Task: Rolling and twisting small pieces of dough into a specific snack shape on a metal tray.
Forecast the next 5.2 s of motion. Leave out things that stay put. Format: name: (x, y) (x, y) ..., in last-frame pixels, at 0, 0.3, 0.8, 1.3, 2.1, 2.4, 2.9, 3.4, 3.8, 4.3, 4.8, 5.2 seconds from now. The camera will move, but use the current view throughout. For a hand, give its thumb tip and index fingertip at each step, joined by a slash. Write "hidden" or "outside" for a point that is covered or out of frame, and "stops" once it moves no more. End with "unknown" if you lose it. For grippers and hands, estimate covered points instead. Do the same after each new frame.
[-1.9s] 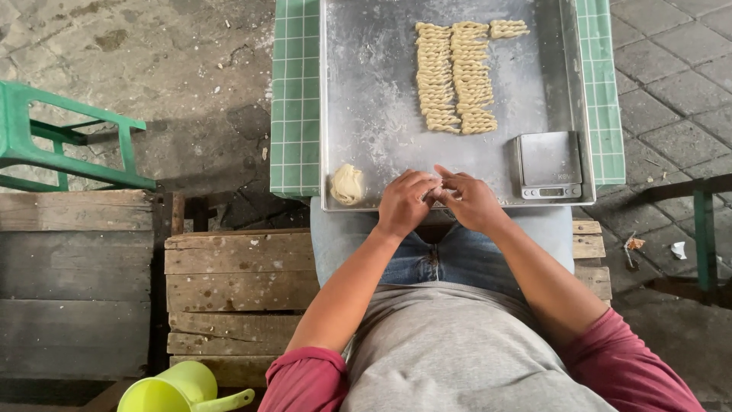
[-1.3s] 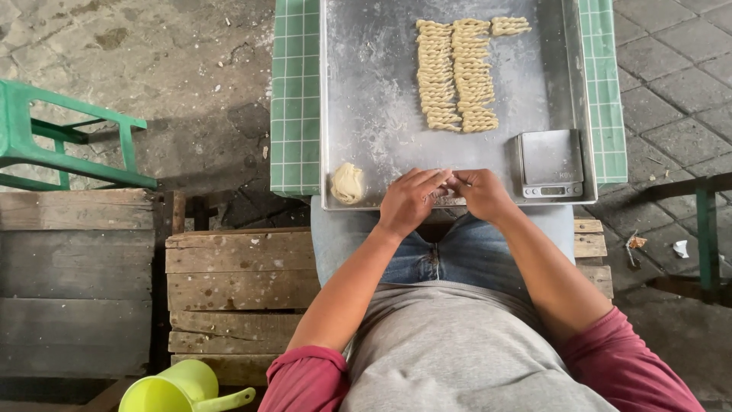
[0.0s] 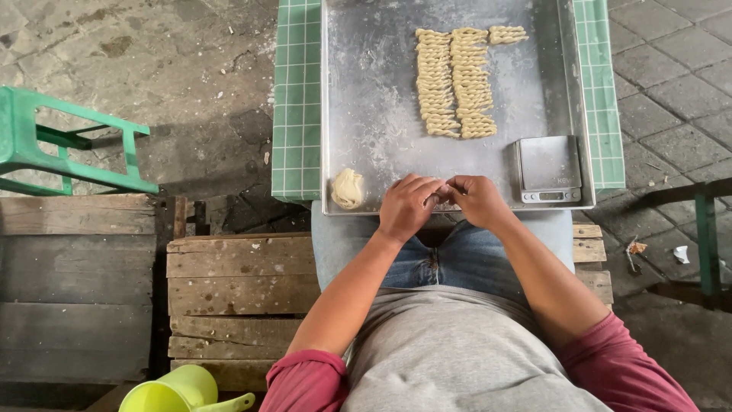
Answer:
left hand: (439, 193)/(442, 183) (439, 193)/(444, 185) (438, 196)/(438, 180) (440, 199)/(437, 171) (340, 82)/(312, 69) (336, 79)/(314, 72) (337, 79)/(316, 73) (337, 76)/(316, 73) (334, 76)/(315, 75) stops
right hand: (439, 185)/(440, 193) (444, 185)/(441, 195) (443, 186)/(442, 194) (438, 181)/(439, 178) (351, 111)/(362, 77) (350, 109)/(355, 72) (355, 128)/(363, 91) (374, 167)/(381, 131) (348, 130)/(357, 94) (344, 111)/(348, 82) (349, 128)/(348, 95) (369, 154)/(366, 121)

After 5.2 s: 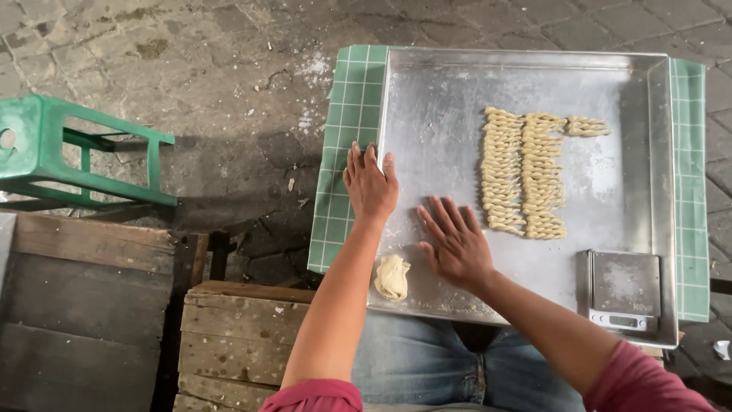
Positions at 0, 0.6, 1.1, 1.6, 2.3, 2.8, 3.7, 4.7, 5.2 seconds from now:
small dough strand: hidden hidden hidden hidden (439, 214) hidden hidden hidden (467, 259)
left hand: (389, 155)/(371, 148) (387, 154)/(366, 143) (390, 156)/(366, 143) (398, 159)/(366, 137) (394, 157)/(372, 135) (444, 235)/(444, 194) (457, 268)/(447, 229) (456, 275)/(452, 236) (446, 267)/(450, 251)
right hand: (420, 245)/(420, 209) (410, 201)/(412, 165) (398, 186)/(411, 148) (399, 198)/(412, 158) (446, 151)/(441, 130) (456, 228)/(448, 193) (464, 246)/(458, 218) (462, 266)/(461, 232) (472, 261)/(476, 252)

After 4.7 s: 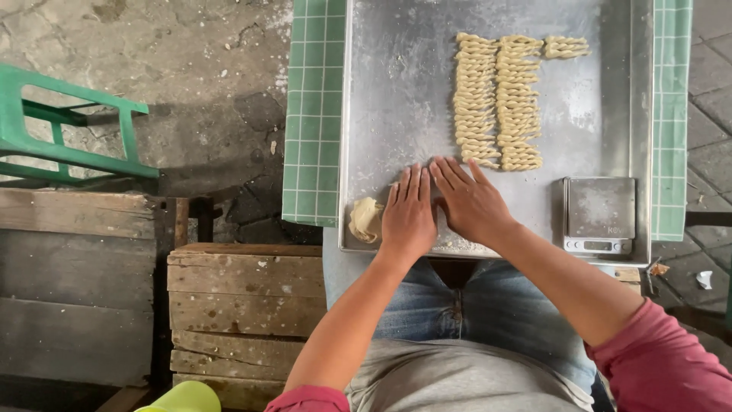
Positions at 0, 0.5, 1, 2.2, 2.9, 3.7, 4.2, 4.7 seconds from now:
small dough strand: hidden (439, 194) (472, 204) (468, 202) (467, 200) (467, 198) (462, 195) (464, 204)
left hand: (429, 211)/(424, 173) (419, 205)/(423, 189) (452, 205)/(452, 189) (462, 231)/(457, 197) (458, 223)/(457, 190) (458, 217)/(452, 185) (454, 221)/(450, 189) (458, 234)/(450, 202)
right hand: (436, 203)/(433, 168) (445, 196)/(449, 188) (488, 204)/(486, 199) (475, 231)/(475, 193) (467, 228)/(467, 189) (470, 215)/(478, 180) (464, 226)/(469, 189) (470, 235)/(479, 199)

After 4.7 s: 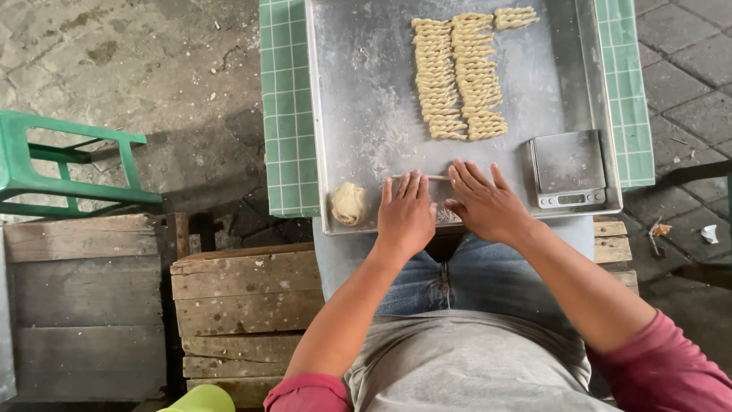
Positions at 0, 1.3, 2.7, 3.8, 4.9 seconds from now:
left hand: (434, 205)/(424, 177) (440, 197)/(442, 168) (417, 180)/(418, 178) (434, 173)/(437, 172) (425, 192)/(425, 189)
right hand: (447, 207)/(453, 172) (448, 208)/(450, 177) (467, 182)/(470, 181) (449, 193)/(448, 187) (463, 184)/(450, 182)

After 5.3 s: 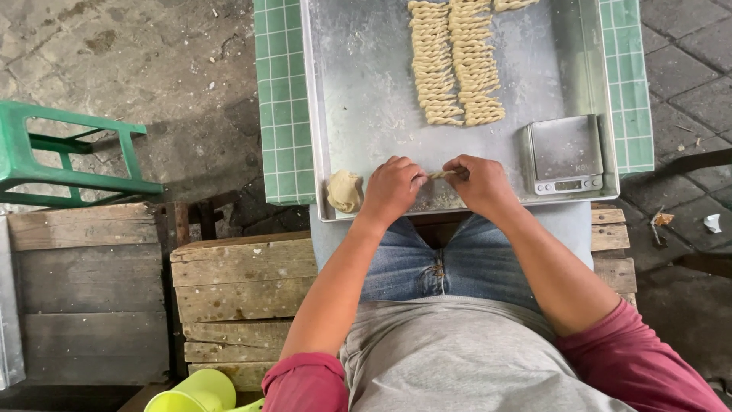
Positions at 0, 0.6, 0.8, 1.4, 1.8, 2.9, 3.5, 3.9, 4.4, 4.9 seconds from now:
small dough strand: (437, 175) (435, 174) (435, 175) (436, 178) (433, 180) (435, 180) (486, 89) (518, 16) stops
left hand: (423, 180)/(420, 180) (420, 181)/(419, 180) (422, 180)/(419, 178) (420, 183)/(420, 178) (421, 183)/(420, 179) (414, 190)/(418, 187) (468, 95)/(465, 96) (505, 17)/(502, 18) (498, 20)/(496, 18) (443, 79)/(444, 63)
right hand: (451, 177)/(447, 171) (450, 168)/(453, 177) (451, 170)/(459, 179) (450, 169)/(459, 170) (453, 182)/(453, 179) (450, 177)/(451, 174) (504, 83)/(505, 80) (536, 13)/(537, 11) (536, 7)/(537, 11) (489, 136)/(494, 120)

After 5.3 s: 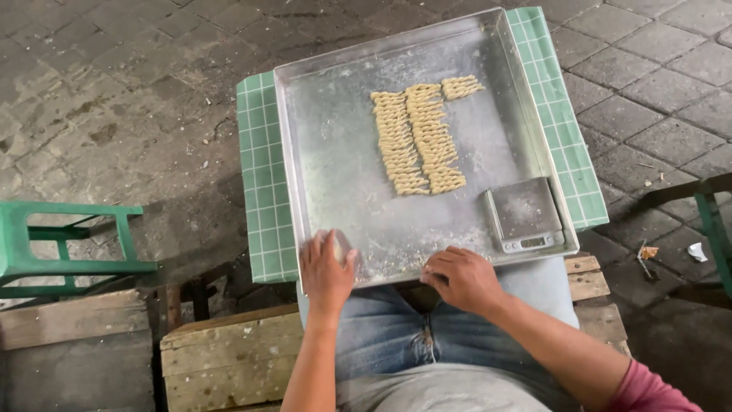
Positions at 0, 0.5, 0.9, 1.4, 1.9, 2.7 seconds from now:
large dough lump: (329, 260) (336, 261) (329, 260) (326, 259) (335, 260) (351, 268)
left hand: (354, 252)/(332, 232) (339, 268)/(344, 252) (331, 264)/(340, 257) (333, 268)/(336, 244) (344, 274)/(339, 246) (341, 244)/(344, 229)

